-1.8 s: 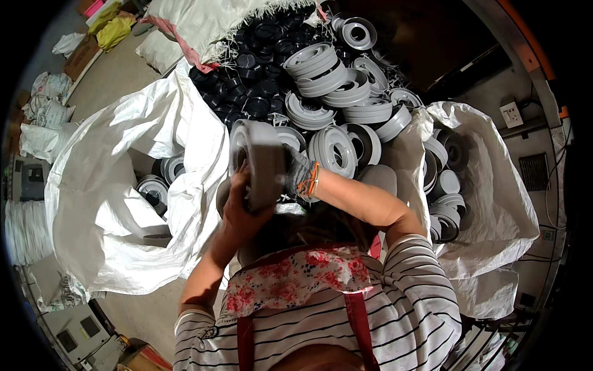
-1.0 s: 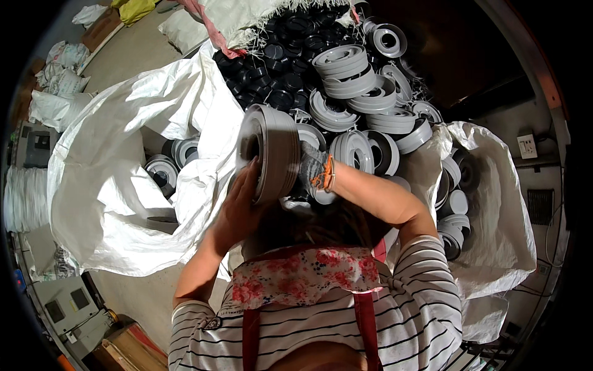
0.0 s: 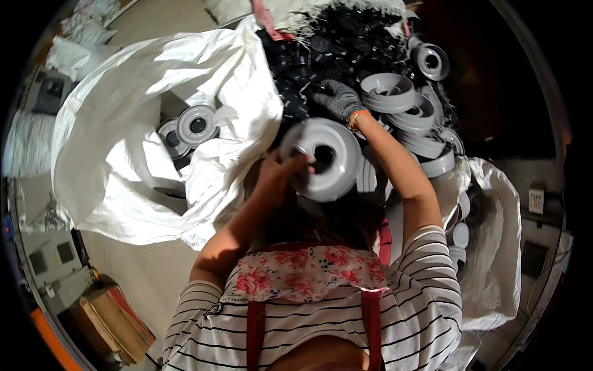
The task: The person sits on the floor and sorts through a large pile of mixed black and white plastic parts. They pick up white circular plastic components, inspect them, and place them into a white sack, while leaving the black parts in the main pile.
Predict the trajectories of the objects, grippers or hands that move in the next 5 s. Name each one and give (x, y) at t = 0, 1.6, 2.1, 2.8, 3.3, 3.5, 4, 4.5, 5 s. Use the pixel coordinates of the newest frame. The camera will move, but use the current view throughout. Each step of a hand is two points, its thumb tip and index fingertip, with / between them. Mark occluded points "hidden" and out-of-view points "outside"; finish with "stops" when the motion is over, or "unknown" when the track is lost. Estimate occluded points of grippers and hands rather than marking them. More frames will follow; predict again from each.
grey round plastic lid: (321, 160) (305, 159) (282, 154) (165, 146) stops
grey round plastic lid: (367, 173) (367, 173) (367, 173) (367, 173) (367, 173) (367, 173) (387, 165) (286, 154) (278, 148)
black screw cap: hidden (297, 141) (224, 141) (163, 145) stops
left hand: (301, 159)/(305, 158) (302, 214)/(292, 177) (268, 224)/(258, 176) (210, 124)/(207, 122) (211, 96)/(206, 112) (405, 158)/(414, 114) (310, 186)/(312, 177) (277, 167)/(279, 158) (279, 162)/(279, 159)
right hand: (317, 98)/(323, 84) (311, 157)/(294, 143) (269, 180)/(269, 139) (285, 231)/(278, 216) (287, 241)/(290, 230) (278, 249)/(280, 244) (363, 181)/(387, 157) (316, 115)/(318, 101) (308, 99)/(315, 94)

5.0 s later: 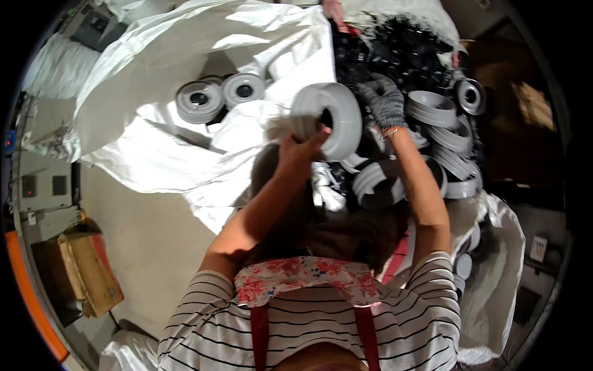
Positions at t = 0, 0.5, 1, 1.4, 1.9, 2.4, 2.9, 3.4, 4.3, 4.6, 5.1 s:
grey round plastic lid: (326, 122) (349, 161) (356, 173) (346, 174) (351, 170) (339, 167) (338, 172) (353, 165) (246, 70) stops
grey round plastic lid: (371, 143) (371, 143) (371, 143) (371, 143) (371, 143) (371, 143) (371, 143) (363, 135) (347, 122) (346, 122) (359, 162)
black screw cap: hidden (356, 148) (364, 164) (361, 168) (360, 166) (358, 165) (353, 175) (342, 154) (242, 70) stops
black screw cap: hidden hidden hidden hidden hidden hidden hidden hidden hidden (368, 105) (367, 170)
left hand: (325, 134)/(323, 134) (348, 184)/(345, 171) (355, 208)/(352, 186) (351, 218)/(345, 189) (338, 222)/(338, 180) (341, 213)/(331, 199) (337, 225)/(329, 212) (333, 212)/(339, 172) (358, 129)/(353, 123) (354, 128)/(350, 116) (353, 167)/(353, 165)
right hand: (361, 89)/(368, 87) (352, 181)/(365, 137) (351, 199)/(363, 162) (343, 200)/(354, 163) (344, 189)/(347, 157) (339, 196)/(355, 159) (335, 208)/(347, 168) (348, 180)/(347, 159) (378, 103)/(379, 93) (378, 114)/(380, 101) (362, 185)/(364, 147)

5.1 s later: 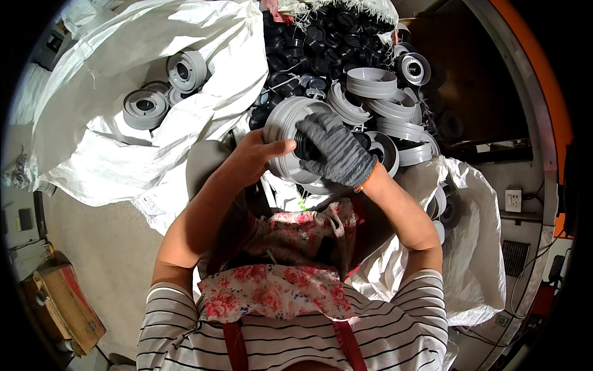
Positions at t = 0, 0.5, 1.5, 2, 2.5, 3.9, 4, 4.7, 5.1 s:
grey round plastic lid: (299, 140) (288, 136) hidden hidden hidden hidden hidden hidden hidden
grey round plastic lid: (372, 82) (372, 82) (339, 79) (279, 140) (303, 166) (294, 182) (293, 170) (118, 125) (118, 125)
grey round plastic lid: (321, 158) (321, 158) (321, 158) (321, 158) (321, 158) (321, 158) (321, 158) (307, 156) (278, 147)
black screw cap: hidden hidden hidden hidden (309, 163) (299, 184) (306, 168) (118, 124) (118, 124)
left hand: (290, 140)/(292, 142) (297, 171)/(289, 145) (273, 125)/(273, 121) (280, 145)/(281, 138) (296, 173)/(300, 162) (287, 179)/(295, 174) (295, 185)/(293, 164) (287, 149)/(292, 149) (286, 152)/(287, 143)
right hand: (305, 161)/(300, 121) (296, 150)/(302, 121) (345, 110)/(342, 100) (355, 142)/(355, 119) (309, 182)/(307, 143) (306, 194)/(291, 172) (302, 186)/(297, 159) (322, 140)/(332, 128) (322, 108)/(319, 99)

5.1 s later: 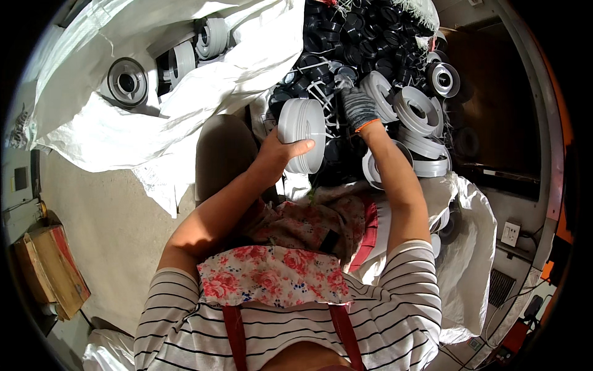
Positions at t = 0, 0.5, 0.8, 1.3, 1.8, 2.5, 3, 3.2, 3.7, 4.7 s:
grey round plastic lid: (302, 135) (319, 144) (319, 164) (314, 148) (307, 141) (147, 71) stops
grey round plastic lid: (379, 96) (379, 96) (379, 96) (379, 96) (379, 96) (379, 82) (293, 121) (306, 125) (322, 153) (317, 134)
black screw cap: hidden (323, 135) (318, 160) (323, 144) (318, 141) (146, 69) stops
black screw cap: hidden hidden hidden hidden hidden hidden hidden (328, 118) (326, 152) (331, 134)
left hand: (310, 142)/(311, 131) (310, 151)/(316, 147) (309, 161)/(317, 157) (317, 172)/(313, 157) (315, 171)/(306, 149) (312, 128)/(307, 113) (295, 122)/(287, 111) (310, 129)/(311, 121) (313, 154)/(321, 146) (318, 165)/(313, 152)
right hand: (347, 98)/(345, 88) (318, 159)/(330, 119) (328, 175)/(316, 147) (321, 150)/(321, 150) (320, 143)/(322, 162) (375, 95)/(383, 82) (345, 115)/(350, 112) (340, 132)/(347, 126) (328, 169)/(325, 132) (317, 150)/(326, 122)

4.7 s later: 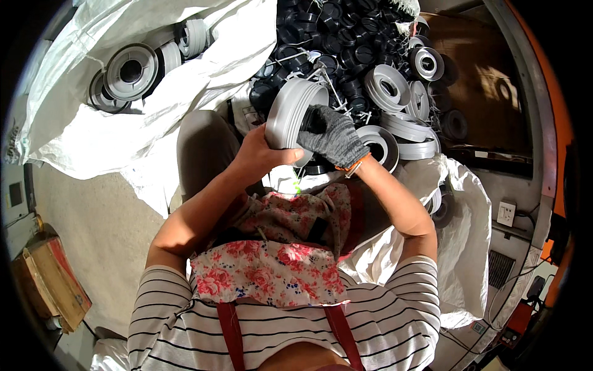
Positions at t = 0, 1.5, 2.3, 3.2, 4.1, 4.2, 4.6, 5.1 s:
grey round plastic lid: (296, 121) (159, 54) (159, 54) (159, 54) hidden hidden hidden hidden
grey round plastic lid: (387, 88) (289, 101) (311, 137) (168, 22) (161, 57) stops
grey round plastic lid: (405, 128) (405, 128) (405, 128) (419, 139) (311, 102) (311, 97) (319, 123) (315, 146)
black screw cap: (313, 122) (160, 51) (160, 51) hidden hidden hidden hidden hidden
black screw cap: hidden hidden (318, 137) (159, 21) (162, 54) stops
black screw cap: hidden hidden hidden hidden hidden hidden (329, 122) (322, 146)
left hand: (299, 151)/(294, 140) (297, 105)/(296, 99) (305, 141)/(313, 130) (248, 46)/(179, 2) (317, 136)/(302, 107) (322, 132)/(308, 102) (316, 135)/(319, 124) (311, 149)/(318, 140)
right hand: (298, 138)/(306, 109) (347, 77)/(348, 63) (317, 158)/(315, 119) (397, 121)/(406, 113) (354, 104)/(359, 91) (370, 88)/(372, 79) (317, 146)/(334, 104) (318, 165)/(319, 128)

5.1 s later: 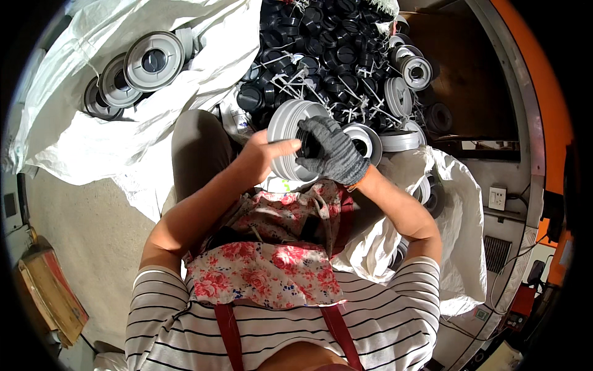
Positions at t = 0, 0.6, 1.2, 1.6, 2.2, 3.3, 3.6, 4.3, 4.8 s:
grey round plastic lid: (300, 140) (293, 145) (286, 132) (235, 49) (157, 52) stops
grey round plastic lid: (359, 146) (359, 146) (359, 146) (357, 145) (306, 107) (298, 132) (294, 133) (177, 32) (189, 34)
grey round plastic lid: (399, 140) (399, 140) (399, 140) (399, 140) (399, 140) (399, 140) (399, 140) (398, 140) (294, 110)
black screw cap: (308, 142) (299, 149) (302, 139) (247, 102) (157, 50) stops
black screw cap: hidden hidden hidden hidden hidden (303, 136) (303, 135) (171, 32) (190, 32)
left hand: (296, 142)/(303, 134) (288, 147)/(292, 143) (294, 155)/(285, 139) (253, 90)/(214, 44) (300, 109)/(305, 104) (292, 139)/(297, 132) (292, 150)/(292, 141) (250, 74)/(211, 23) (277, 108)/(283, 106)
right hand: (304, 159)/(304, 123) (299, 162)/(296, 128) (302, 127)/(297, 153) (336, 139)/(336, 132) (332, 94)/(333, 84) (303, 153)/(304, 115) (298, 148)/(310, 130) (388, 143)/(392, 126) (335, 120)/(338, 104)

